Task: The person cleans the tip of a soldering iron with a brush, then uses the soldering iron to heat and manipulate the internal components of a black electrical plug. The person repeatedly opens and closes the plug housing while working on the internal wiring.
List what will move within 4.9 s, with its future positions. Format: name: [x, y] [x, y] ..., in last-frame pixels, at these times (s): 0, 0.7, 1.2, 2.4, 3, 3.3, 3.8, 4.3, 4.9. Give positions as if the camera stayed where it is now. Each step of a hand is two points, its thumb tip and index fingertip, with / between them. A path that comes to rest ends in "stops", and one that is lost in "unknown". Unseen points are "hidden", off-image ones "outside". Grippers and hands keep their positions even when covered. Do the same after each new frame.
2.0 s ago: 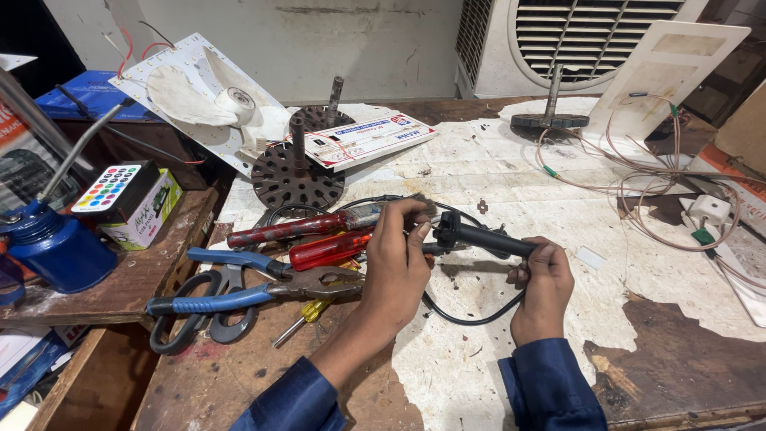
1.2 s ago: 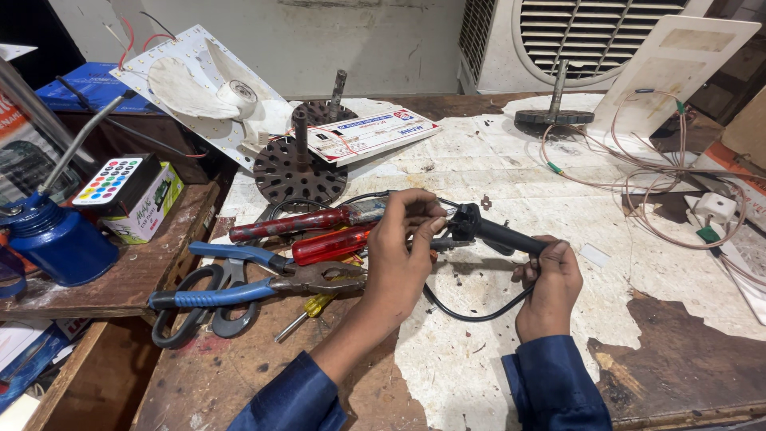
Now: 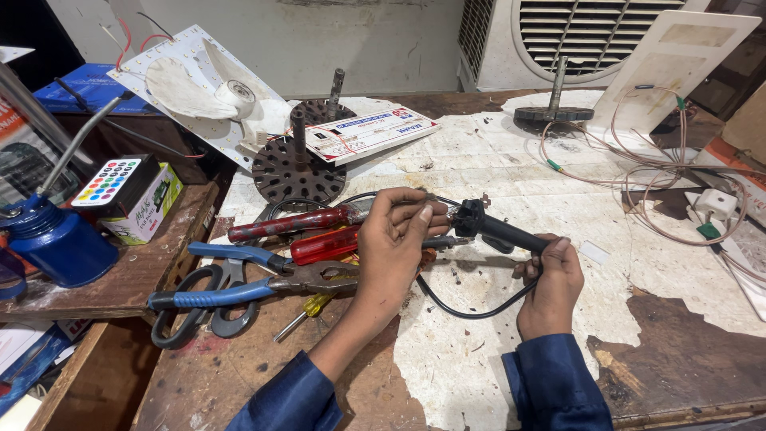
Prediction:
black soldering iron handle with cord: [502, 230] [501, 230] [500, 226] [472, 223] [488, 224] [491, 225] [491, 226] [491, 225] [502, 225]
left hand: [426, 209]/[425, 197] [425, 205]/[431, 197] [456, 228]/[439, 199] [424, 225]/[431, 187] [429, 219]/[433, 177] [434, 217]/[438, 206] [435, 214]/[440, 210] [429, 215]/[434, 211] [442, 214]/[445, 208]
right hand: [561, 238]/[538, 243] [562, 240]/[540, 242] [549, 252]/[555, 229] [530, 242]/[533, 239] [527, 241]/[520, 232] [530, 242]/[523, 233] [533, 241]/[524, 232] [530, 241]/[521, 233] [544, 242]/[536, 233]

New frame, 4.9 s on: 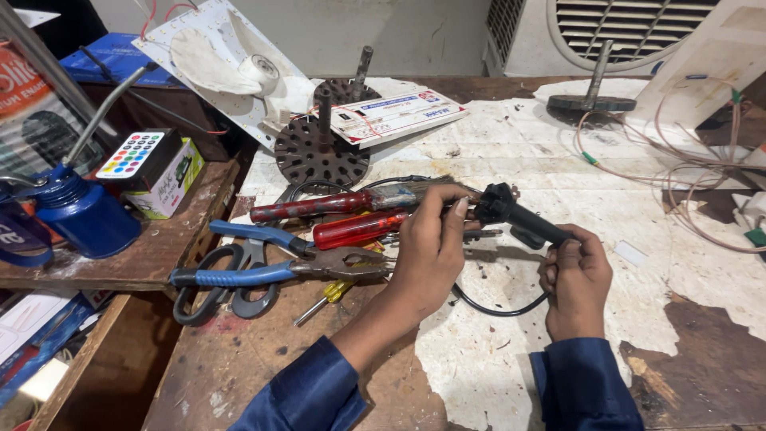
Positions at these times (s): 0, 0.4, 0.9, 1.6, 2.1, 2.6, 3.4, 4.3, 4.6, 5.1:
black soldering iron handle with cord: [525, 218] [520, 214] [516, 215] [521, 215] [519, 216] [516, 218] [512, 198] [540, 220] stops
metal soldering iron barrel with tip: [472, 235] [472, 235] [472, 235] [472, 235] [472, 235] [472, 235] [472, 235] [472, 235] [468, 225] [463, 220]
left hand: [464, 204]/[468, 197] [459, 203]/[464, 198] [456, 197]/[456, 188] [459, 200]/[461, 191] [486, 225]/[474, 178] [491, 227]/[476, 184] [493, 208]/[473, 164] [434, 220]/[445, 199] [424, 262]/[456, 225] [403, 235]/[439, 200]
right hand: [568, 238]/[559, 228] [566, 233]/[557, 226] [564, 232]/[554, 226] [568, 234]/[559, 225] [574, 238]/[564, 219] [563, 241]/[569, 232] [534, 236]/[575, 200] [551, 239]/[557, 218] stops

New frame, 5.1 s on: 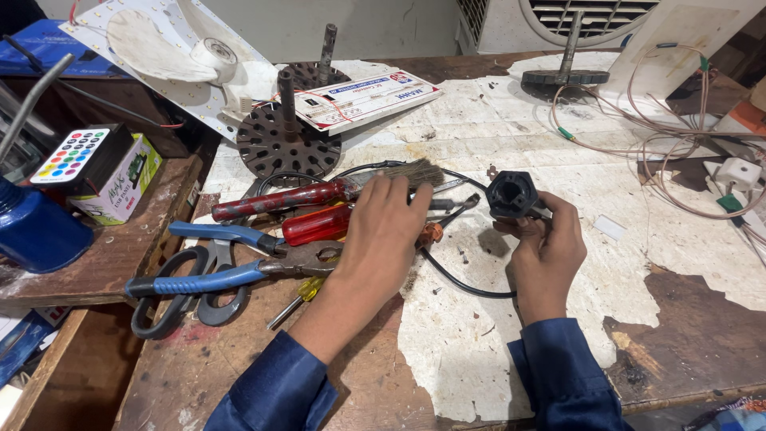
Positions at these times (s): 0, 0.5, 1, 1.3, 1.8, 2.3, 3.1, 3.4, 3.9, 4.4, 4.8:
black soldering iron handle with cord: [517, 199] [538, 216] [569, 224] [565, 222] [544, 218] [522, 213] [506, 214] [506, 214] [501, 215] stops
metal soldering iron barrel with tip: [440, 205] [388, 140] [399, 164] [406, 165] [408, 164] [421, 173] [423, 181] [424, 181] [430, 193] [427, 190] [435, 200]
left hand: [383, 223]/[418, 185] [401, 178]/[384, 136] [423, 177]/[357, 114] [431, 177]/[354, 117] [432, 180]/[351, 115] [442, 189]/[369, 119] [435, 201]/[375, 132] [436, 205]/[375, 135] [447, 211]/[388, 140] [441, 206]/[379, 136] [446, 215]/[381, 145]
right hand: [530, 218]/[532, 199] [529, 230]/[543, 203] [524, 245]/[546, 203] [524, 245]/[548, 200] [537, 242]/[546, 200] [536, 231]/[533, 199] [519, 229]/[515, 200] [515, 227]/[512, 200] [498, 229]/[505, 203] [486, 227]/[504, 201] [480, 235]/[495, 212]

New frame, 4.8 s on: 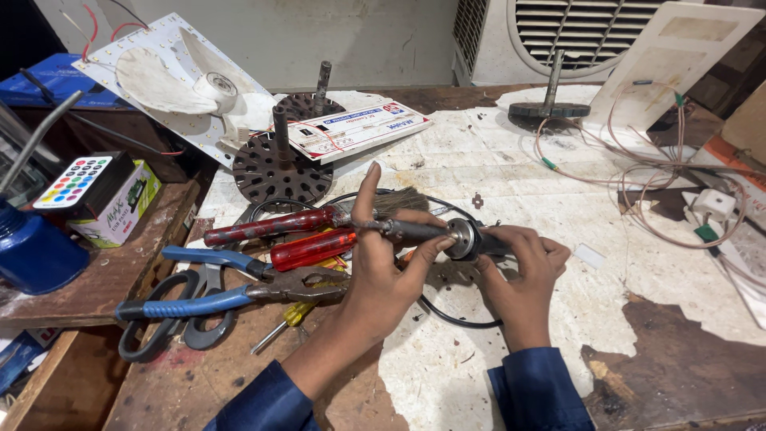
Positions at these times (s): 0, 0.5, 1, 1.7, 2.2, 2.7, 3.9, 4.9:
black soldering iron handle with cord: [487, 243] [517, 242] [524, 263] [543, 276] [550, 278] [549, 282] [547, 279] [542, 276]
metal soldering iron barrel with tip: [413, 231] [466, 211] [478, 238] [512, 262] [520, 268] [532, 278] [526, 272] [519, 264]
left hand: [436, 240]/[373, 172] [487, 224]/[423, 148] [499, 254]/[440, 187] [504, 281]/[497, 220] [531, 288]/[503, 221] [514, 287]/[522, 228] [520, 286]/[526, 221] [524, 282]/[514, 209]
right hand: [472, 259]/[487, 237] [503, 247]/[519, 229] [502, 288]/[525, 233] [513, 293]/[530, 249] [520, 291]/[544, 252] [519, 296]/[539, 253] [520, 296]/[536, 250] [512, 287]/[527, 246]

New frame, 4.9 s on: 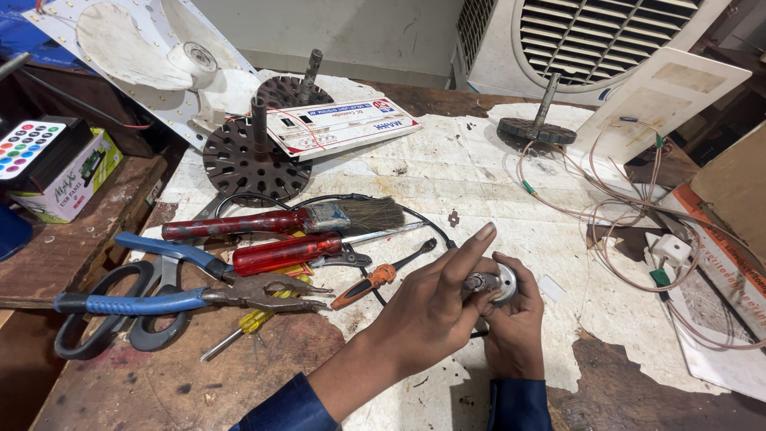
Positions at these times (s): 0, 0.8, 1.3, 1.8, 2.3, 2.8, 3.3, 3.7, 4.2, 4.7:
black soldering iron handle with cord: [506, 289] [510, 288] [517, 285] [523, 287] [524, 283] [511, 289] [506, 291] [501, 291] [486, 281] [477, 275]
metal soldering iron barrel with tip: [485, 283] [489, 282] [511, 279] [534, 283] [542, 285] [496, 291] [485, 292] [478, 289] [457, 268] [435, 248]
left hand: [487, 298]/[488, 232] [486, 297]/[491, 232] [474, 292]/[490, 229] [468, 294]/[494, 231] [504, 304]/[480, 232] [487, 300]/[484, 233] [478, 301]/[491, 244] [467, 304]/[482, 244] [452, 280]/[447, 221] [445, 268]/[405, 201]
right hand: [476, 296]/[497, 257] [484, 304]/[504, 260] [499, 295]/[518, 257] [513, 297]/[537, 260] [513, 302]/[541, 261] [491, 308]/[506, 261] [492, 311]/[499, 262] [483, 312]/[492, 261] [456, 298]/[480, 252] [440, 291]/[470, 245]

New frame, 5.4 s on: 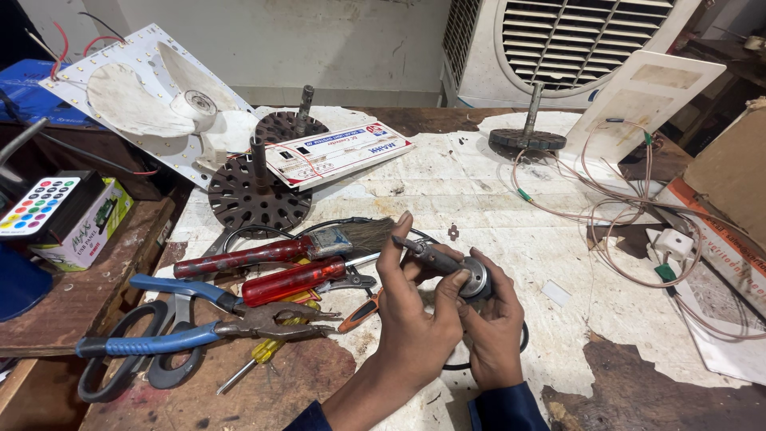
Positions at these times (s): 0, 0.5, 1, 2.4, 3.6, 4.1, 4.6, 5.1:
black soldering iron handle with cord: [483, 285] [486, 283] [487, 284] [489, 291] [509, 289] stops
metal soldering iron barrel with tip: [438, 260] [422, 243] [448, 251] [453, 269] [477, 273] [480, 275] [472, 267] [473, 267]
left hand: [454, 276]/[408, 222] [436, 265]/[386, 204] [446, 264]/[437, 204] [449, 304]/[453, 238] [482, 303]/[477, 243] [491, 301]/[471, 243] [489, 294]/[465, 239] [489, 290]/[472, 241]
right hand: [448, 299]/[474, 254] [454, 300]/[483, 253] [457, 296]/[481, 255] [459, 305]/[483, 264] [489, 303]/[503, 258] [482, 296]/[504, 258] [480, 287]/[496, 256] [478, 289]/[496, 256]

